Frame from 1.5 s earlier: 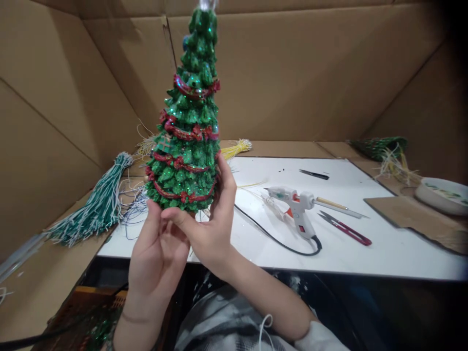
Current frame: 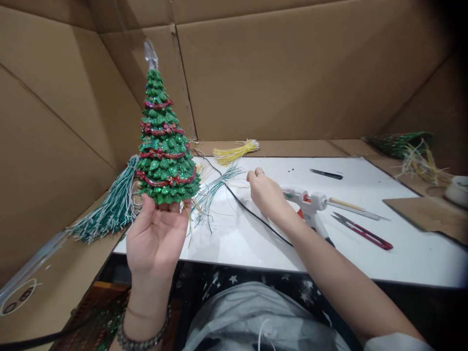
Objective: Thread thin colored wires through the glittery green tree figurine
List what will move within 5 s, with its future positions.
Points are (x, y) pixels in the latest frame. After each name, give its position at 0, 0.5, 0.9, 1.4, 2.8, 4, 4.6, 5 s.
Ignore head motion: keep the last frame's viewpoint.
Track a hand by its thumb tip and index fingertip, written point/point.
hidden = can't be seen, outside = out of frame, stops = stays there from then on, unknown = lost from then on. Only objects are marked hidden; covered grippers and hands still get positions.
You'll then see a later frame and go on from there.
glittery green tree figurine: (163, 146) (173, 151) (183, 154) (187, 156) (203, 162) (211, 165) (215, 166) (214, 168)
yellow and white wire pair: (249, 182) (252, 181) (274, 165) (314, 133) (234, 264) (216, 275) (221, 260) (218, 251)
left hand: (145, 191)/(148, 182) (154, 190)/(162, 181) (164, 190)/(167, 181) (169, 190)/(170, 179) (188, 193)/(190, 192) (197, 200)/(195, 203) (198, 200)/(197, 200) (191, 194)/(197, 195)
right hand: (260, 185)/(248, 182) (247, 174)/(244, 175) (272, 149)/(265, 160) (299, 140)/(284, 138) (218, 222)/(206, 207) (207, 222)/(199, 214) (212, 209)/(204, 213) (206, 216)/(207, 204)

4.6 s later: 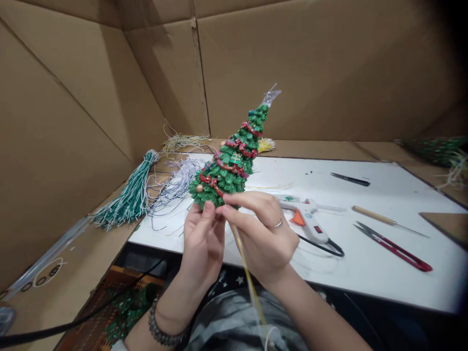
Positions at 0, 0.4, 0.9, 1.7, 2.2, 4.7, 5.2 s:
glittery green tree figurine: (232, 164) (230, 165) (231, 168) (259, 174) (256, 179) (235, 180) (234, 181)
yellow and white wire pair: (246, 268) (239, 257) (277, 257) (310, 227) (285, 186) (226, 258) (229, 251)
left hand: (213, 198)/(211, 197) (205, 191)/(211, 192) (206, 192)/(215, 196) (223, 194)/(231, 190) (244, 210)/(239, 207) (213, 194)/(215, 213) (210, 193)/(210, 209)
right hand: (227, 208)/(219, 212) (221, 215)/(223, 203) (226, 217)/(224, 215) (255, 193)/(258, 173) (259, 198)/(257, 176) unknown

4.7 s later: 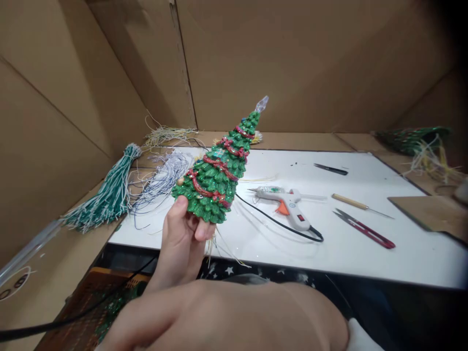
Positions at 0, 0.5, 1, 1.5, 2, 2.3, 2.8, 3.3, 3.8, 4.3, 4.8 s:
yellow and white wire pair: (210, 253) (213, 245) (209, 250) (209, 200) (209, 201) (210, 198) (213, 196) (215, 197) (219, 197) (217, 199) (221, 200)
left hand: (194, 189)/(199, 208) (192, 187)/(194, 204) (191, 188)/(198, 212) (199, 193)/(202, 213) (198, 193)/(201, 214) (199, 194)/(203, 212) stops

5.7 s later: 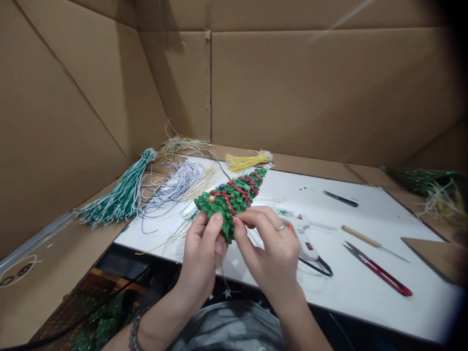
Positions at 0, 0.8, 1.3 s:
glittery green tree figurine: (233, 196) (233, 198) (223, 198)
white hot glue gun: (301, 234) (308, 223) (316, 275)
right hand: (237, 219)/(234, 224) (298, 230)/(312, 227) (293, 268)/(285, 254)

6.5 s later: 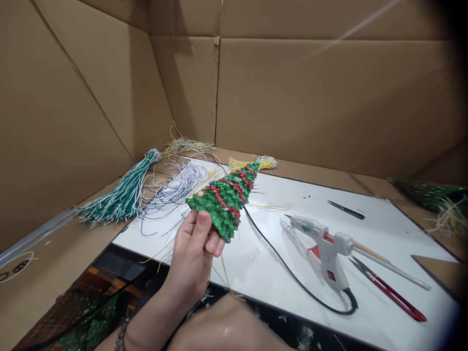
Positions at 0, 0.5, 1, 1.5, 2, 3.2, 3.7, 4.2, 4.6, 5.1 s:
glittery green tree figurine: (228, 198) (238, 205) (242, 208) (242, 213) (242, 213) (240, 216) (241, 216) (242, 217) (248, 213) (250, 213)
left hand: (211, 209)/(205, 226) (222, 214)/(219, 227) (241, 227)/(227, 239) (251, 234)/(238, 244) (247, 230)/(236, 239) (247, 235)/(236, 248) (242, 234)/(236, 253) (242, 243)/(235, 260) (239, 245)/(240, 257) (240, 251)/(244, 239)

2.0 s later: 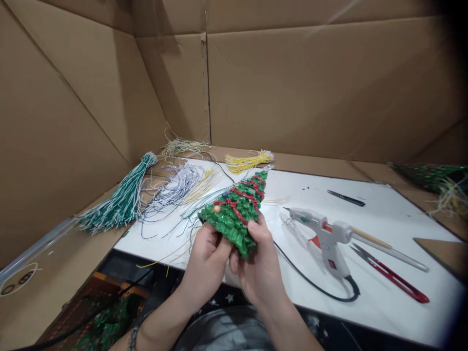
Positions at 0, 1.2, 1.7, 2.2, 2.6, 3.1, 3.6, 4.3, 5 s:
glittery green tree figurine: (238, 210) (237, 212) (237, 212) (238, 213) (243, 209) (246, 208) (248, 213) (256, 209) (266, 190)
left hand: (244, 226)/(234, 236) (244, 231)/(235, 244) (239, 231)/(234, 250) (240, 239)/(234, 256) (235, 241)/(239, 253) (238, 247)/(242, 235) (245, 271)/(253, 249) (252, 271)/(241, 254) (228, 216)/(234, 220)
right hand: (245, 216)/(244, 212) (246, 219)/(244, 223) (252, 221)/(244, 226) (251, 229)/(242, 206) (252, 233)/(250, 205) (251, 242)/(256, 196) (252, 251)/(256, 198) (249, 246)/(265, 198) (257, 236)/(284, 183)

